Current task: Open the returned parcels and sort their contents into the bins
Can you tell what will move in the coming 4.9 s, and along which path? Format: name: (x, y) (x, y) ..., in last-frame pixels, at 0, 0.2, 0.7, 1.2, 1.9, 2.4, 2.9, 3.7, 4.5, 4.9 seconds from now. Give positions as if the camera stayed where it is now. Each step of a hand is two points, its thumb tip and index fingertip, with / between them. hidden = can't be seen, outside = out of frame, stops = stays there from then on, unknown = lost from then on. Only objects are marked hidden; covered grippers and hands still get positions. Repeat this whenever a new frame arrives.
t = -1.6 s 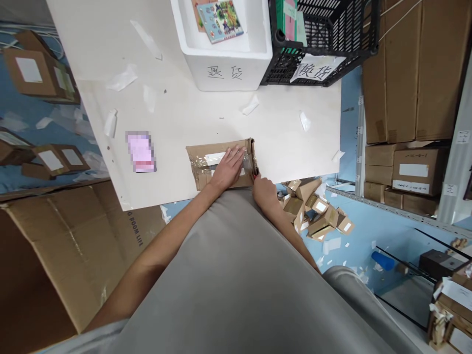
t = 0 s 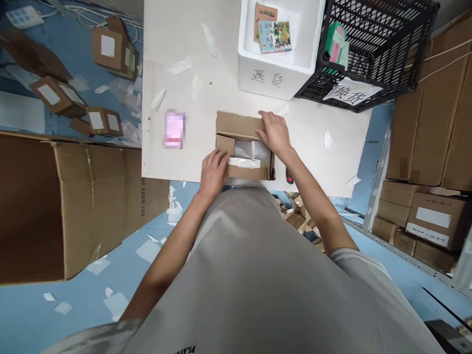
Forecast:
taped cardboard shipping box: (245, 150) (246, 152) (245, 159) (245, 155) (242, 160) (244, 159) (244, 159) (244, 162) (244, 163) (245, 158)
white translucent packing sheet: (251, 149) (251, 149) (251, 149) (251, 149) (238, 158) (258, 160) (275, 155) (393, 141) (316, 141) (316, 141)
left hand: (225, 166)/(232, 156) (233, 165)/(241, 154) (229, 180)/(239, 173) (233, 182)/(243, 173) (220, 172)/(218, 155) (251, 165)/(250, 166) (264, 167)/(264, 159) (222, 165)/(222, 155) (224, 167)/(227, 156) (225, 159)/(229, 148)
right hand: (257, 129)/(257, 115) (259, 131)/(257, 122) (258, 149)/(256, 136) (257, 150)/(256, 137) (250, 168)/(251, 167) (252, 170)/(251, 163) (281, 166)/(273, 161) (396, 162)/(396, 152) (274, 163)/(277, 156) (275, 159)/(275, 158)

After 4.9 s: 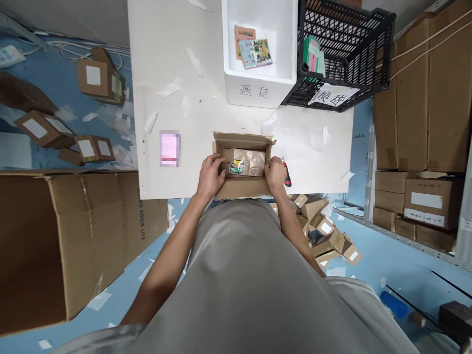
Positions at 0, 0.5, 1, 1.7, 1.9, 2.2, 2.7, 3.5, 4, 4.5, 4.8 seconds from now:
taped cardboard shipping box: (243, 167) (240, 160) (238, 162) (241, 151) (241, 153) stops
tan book with colorful cover design: (246, 162) (247, 156) (249, 157) (249, 146) (249, 149) (243, 146) (223, 144) (217, 157) (252, 158) (284, 184) (294, 165)
left hand: (223, 171)/(226, 160) (240, 162)/(246, 158) (248, 161)/(252, 160) (243, 151)/(251, 147) (237, 149)/(247, 148) (238, 147)/(255, 143) (206, 141)/(211, 136) (214, 153)/(207, 136) (237, 161)/(227, 142) (263, 173)/(243, 168) (266, 165)/(251, 162)
right hand: (272, 164)/(271, 163) (269, 161)/(269, 160) (269, 161)/(267, 160) (271, 160)/(269, 158) (267, 161)/(270, 156) (259, 160)/(254, 151) (236, 160)/(242, 151) (236, 173)/(234, 165) (268, 172)/(265, 160) (294, 169)/(293, 157) (300, 171)/(301, 157)

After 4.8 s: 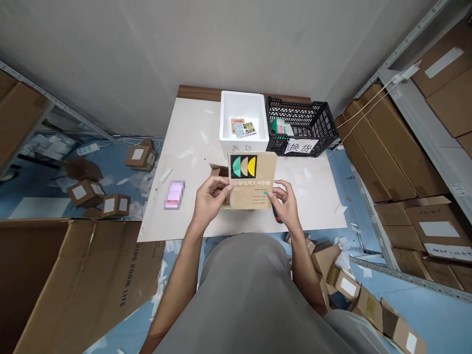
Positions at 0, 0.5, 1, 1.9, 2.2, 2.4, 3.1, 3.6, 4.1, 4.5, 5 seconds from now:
white translucent packing sheet: (299, 179) (299, 179) (299, 179) (299, 179) (299, 179) (299, 179) (299, 179) (299, 179) (286, 184) (269, 172) (234, 182)
tan book with colorful cover design: (251, 181) (249, 186) (244, 185) (267, 181) (251, 181) (241, 177) (247, 186) (244, 126) stops
left hand: (233, 185)/(226, 187) (238, 187)/(225, 195) (234, 177)/(231, 182) (256, 201)/(265, 190) (243, 190)/(241, 176) (233, 185)/(230, 176) (236, 182)/(236, 175) (231, 134)/(228, 124) (229, 178)/(229, 174) (246, 186)/(246, 171) (224, 193)/(228, 193)
right hand: (268, 192)/(270, 183) (265, 186)/(268, 186) (267, 172)/(264, 184) (253, 188)/(255, 185) (257, 185)/(257, 183) (253, 181)/(256, 178) (260, 181)/(260, 182) (270, 141)/(272, 135) (280, 192)/(281, 192) (267, 179)/(267, 181) (235, 195)/(230, 193)

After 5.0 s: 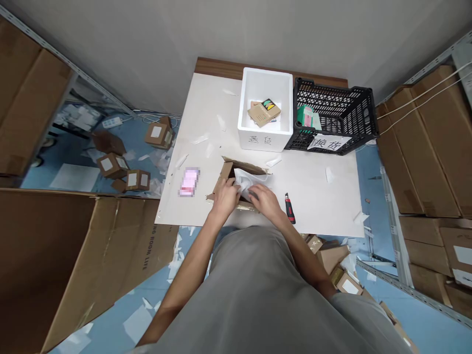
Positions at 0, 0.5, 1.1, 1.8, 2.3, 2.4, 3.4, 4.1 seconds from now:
taped cardboard shipping box: (240, 186) (244, 189) (247, 215) outside outside outside hidden hidden
white translucent packing sheet: (251, 182) (248, 180) (244, 212) outside hidden hidden hidden hidden
left hand: (238, 191)/(243, 191) (223, 183)/(215, 176) (227, 205)/(231, 198) (294, 303)/(302, 299) outside outside (182, 276)/(185, 272) (26, 333)/(58, 323)
right hand: (250, 194)/(245, 191) (266, 192)/(275, 180) (267, 223)/(261, 223) outside unknown

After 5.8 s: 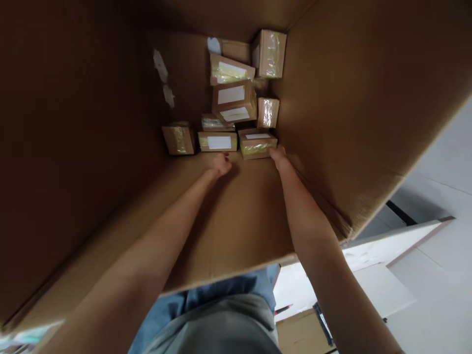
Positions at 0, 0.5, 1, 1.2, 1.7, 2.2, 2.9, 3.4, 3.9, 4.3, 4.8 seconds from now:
small parcel with yellow tape: (257, 145) (249, 148) (237, 152) (235, 164) outside (313, 324) (308, 309) stops

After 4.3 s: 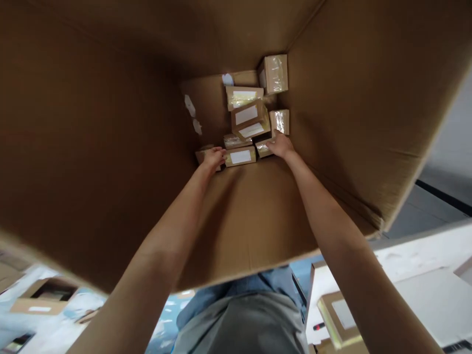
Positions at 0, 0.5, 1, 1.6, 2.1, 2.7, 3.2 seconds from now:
small parcel with two white labels: (250, 119) (247, 121) (237, 149) outside outside outside outside
left hand: (226, 152)/(223, 149) (236, 136)/(232, 133) (223, 160)/(219, 152) outside outside outside (350, 349)/(354, 343)
right hand: (266, 143)/(268, 135) (256, 135)/(258, 120) (256, 149)/(259, 131) outside outside (362, 351)/(367, 335) outside/(388, 341)

